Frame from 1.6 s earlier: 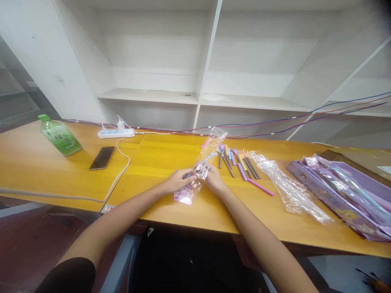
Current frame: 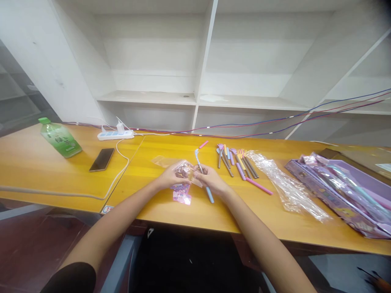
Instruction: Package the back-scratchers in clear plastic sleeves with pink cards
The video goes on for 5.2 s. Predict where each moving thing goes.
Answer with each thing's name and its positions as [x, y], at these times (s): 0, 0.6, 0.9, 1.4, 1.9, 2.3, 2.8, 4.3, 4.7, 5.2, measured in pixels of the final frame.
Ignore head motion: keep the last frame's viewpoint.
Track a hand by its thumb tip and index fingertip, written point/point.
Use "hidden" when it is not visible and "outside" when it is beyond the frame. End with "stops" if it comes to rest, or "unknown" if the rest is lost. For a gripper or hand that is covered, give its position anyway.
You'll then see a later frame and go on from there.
clear plastic sleeve: [176, 166] [159, 161] [161, 160] [163, 159] [171, 158] [173, 159] [169, 153] [168, 150] [166, 151] [174, 154]
blue back-scratcher: [203, 176] [212, 167] [203, 169] [198, 170] [199, 169] [197, 170] [189, 164] [175, 158] [172, 156] [177, 159]
left hand: [192, 184]/[192, 167] [185, 167]/[179, 154] [183, 164]/[177, 152] [184, 166]/[178, 152] [182, 161]/[183, 154] [180, 158]/[188, 161] [180, 159]/[178, 156] [195, 182]/[194, 177] [187, 166]/[188, 170] [190, 173]/[187, 168]
right hand: [192, 173]/[195, 172] [207, 161]/[204, 157] [202, 168]/[202, 167] [199, 171]/[200, 172] [199, 170]/[201, 171] [197, 170]/[199, 172] [197, 174]/[199, 172] [191, 177]/[193, 178] [194, 173]/[190, 173] [192, 177]/[192, 178]

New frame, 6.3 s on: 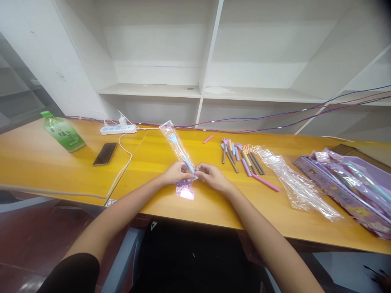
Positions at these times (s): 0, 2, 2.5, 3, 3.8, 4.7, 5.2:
purple back-scratcher claw with metal shaft: [241, 154] [241, 154] [241, 154] [241, 154] hidden [191, 144] [208, 142]
purple back-scratcher handle: [246, 168] [246, 168] [246, 168] [246, 168] hidden [185, 164] [184, 163]
left hand: [196, 178]/[193, 175] [186, 170]/[190, 167] [186, 170]/[191, 169] [186, 172]/[191, 171] [186, 169]/[190, 168] [184, 154]/[181, 152] [189, 163]/[189, 165]
right hand: [194, 172]/[198, 174] [322, 171]/[314, 170] unknown

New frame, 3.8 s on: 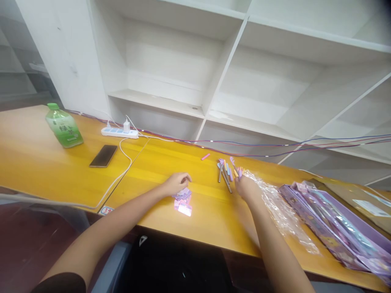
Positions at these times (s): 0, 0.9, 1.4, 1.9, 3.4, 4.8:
purple back-scratcher claw with metal shaft: hidden [198, 160] [216, 161] [218, 167] [218, 169] [210, 180]
left hand: [186, 183]/[191, 183] [188, 168]/[184, 165] [191, 177]/[190, 179] [191, 175]/[190, 179] [187, 175]/[190, 173] [186, 179]/[188, 178]

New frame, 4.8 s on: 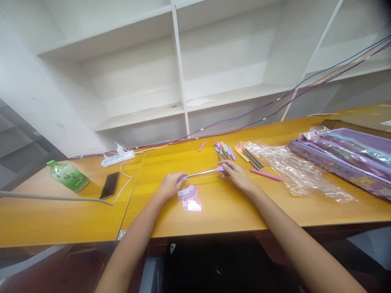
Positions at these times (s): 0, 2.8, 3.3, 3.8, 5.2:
purple back-scratcher claw with metal shaft: [205, 172] [194, 172] stops
left hand: [186, 179]/[188, 178] [181, 176]/[182, 177] [181, 176]/[182, 177] [183, 173]/[186, 172] [197, 193]/[217, 188]

